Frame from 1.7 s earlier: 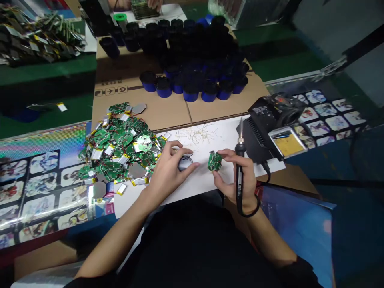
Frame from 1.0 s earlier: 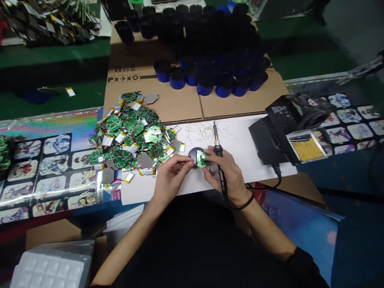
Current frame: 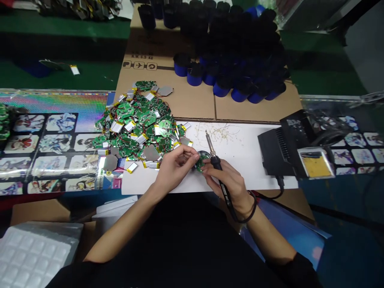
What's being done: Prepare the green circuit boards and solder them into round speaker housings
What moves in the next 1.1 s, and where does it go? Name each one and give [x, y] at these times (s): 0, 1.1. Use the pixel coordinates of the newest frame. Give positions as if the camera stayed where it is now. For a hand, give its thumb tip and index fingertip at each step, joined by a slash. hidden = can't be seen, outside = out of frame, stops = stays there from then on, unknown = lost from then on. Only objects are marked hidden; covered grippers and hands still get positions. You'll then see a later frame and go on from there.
black soldering iron: [218, 170] [229, 161]
right hand: [209, 175]/[203, 173] [210, 162]/[213, 156]

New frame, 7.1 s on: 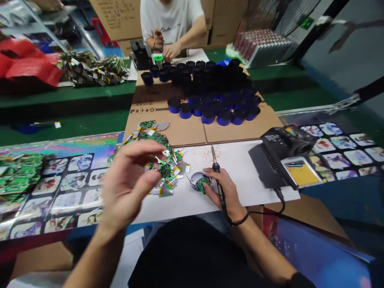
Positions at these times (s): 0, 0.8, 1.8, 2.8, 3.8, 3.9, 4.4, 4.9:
black soldering iron: [218, 180] [216, 184] [224, 181] [223, 183] [215, 191] [218, 189] [215, 179] [212, 180]
green circuit board with battery: [203, 184] [199, 177] [199, 182] [202, 180] [197, 185] stops
left hand: [165, 175]/[162, 158] [195, 180]/[194, 178] [191, 179]/[190, 180] [196, 188]/[197, 188] [194, 187]/[193, 187] [193, 187]/[194, 188] [195, 187]/[195, 187] [193, 183]/[194, 185]
right hand: [205, 182]/[205, 175] [205, 189]/[202, 181] [211, 189]/[209, 179] [210, 191]/[209, 179] [205, 196]/[200, 193] [206, 196]/[202, 190] [201, 186]/[200, 179] [201, 188]/[198, 181]

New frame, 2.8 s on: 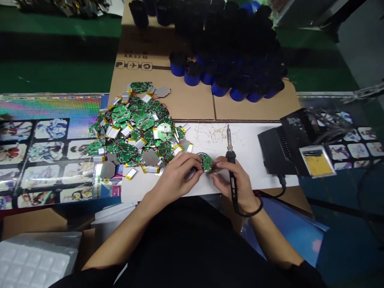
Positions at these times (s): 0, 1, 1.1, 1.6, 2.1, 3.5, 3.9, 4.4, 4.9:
black soldering iron: [232, 168] [222, 176] [226, 175] [224, 164] [220, 164] [252, 183] [248, 182] [247, 181] [255, 166]
green circuit board with battery: [207, 163] [202, 168] [202, 168] [200, 171] [200, 170] [203, 166] stops
right hand: [214, 174]/[217, 163] [209, 179]/[207, 178] [209, 179]/[209, 175] [205, 169]/[208, 162] [206, 171]/[205, 165] [239, 181]/[240, 178] [235, 181]/[235, 178] [235, 180]/[234, 177] [256, 172]/[255, 158]

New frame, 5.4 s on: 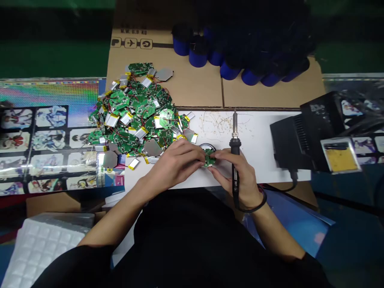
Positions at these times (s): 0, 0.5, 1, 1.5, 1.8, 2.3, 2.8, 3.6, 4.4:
black soldering iron: [235, 158] [260, 166] [255, 206] [254, 205] [252, 206] [251, 207] [274, 203] outside outside
left hand: [204, 164]/[206, 164] [206, 161]/[207, 163] [206, 160]/[208, 164] [206, 160]/[207, 164] [206, 161]/[207, 163] [206, 161]/[206, 163] [205, 161]/[207, 163] [205, 164]/[212, 163] [191, 162]/[200, 155]
right hand: [211, 168]/[214, 155] [248, 171]/[249, 154] [248, 201]/[247, 192] [242, 199]/[239, 190] [240, 200]/[236, 194] [240, 201]/[235, 194] [265, 195]/[268, 188] outside [374, 215]/[369, 206]

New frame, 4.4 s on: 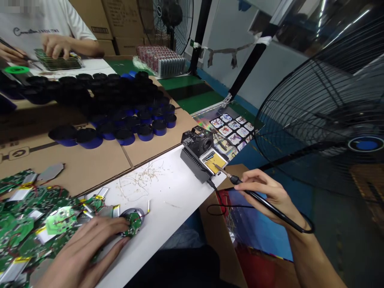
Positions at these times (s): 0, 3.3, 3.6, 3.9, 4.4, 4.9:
black soldering iron: [255, 195] hidden [174, 190] [173, 200] [166, 200] [162, 195]
round blue speaker housing: hidden [131, 221] [131, 211] stops
green circuit board with battery: hidden hidden hidden hidden [15, 167] [23, 136]
left hand: [118, 247]/[125, 229] [127, 236]/[136, 208] [70, 204]/[83, 190] [49, 178]/[47, 171] [6, 168]/outside [3, 145]/[13, 134]

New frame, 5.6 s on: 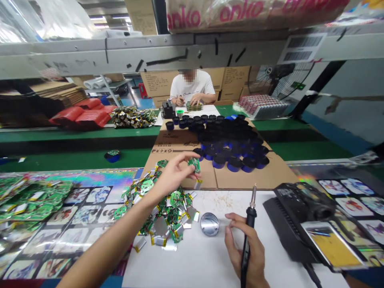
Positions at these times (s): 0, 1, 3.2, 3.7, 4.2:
black soldering iron: [248, 232] [249, 222] hidden hidden hidden
green circuit board with battery: [194, 166] [225, 217] hidden hidden hidden
left hand: [198, 167]/[198, 157] [206, 221]/[189, 167] unknown
right hand: [227, 227]/[230, 223] [223, 226]/[229, 215] unknown

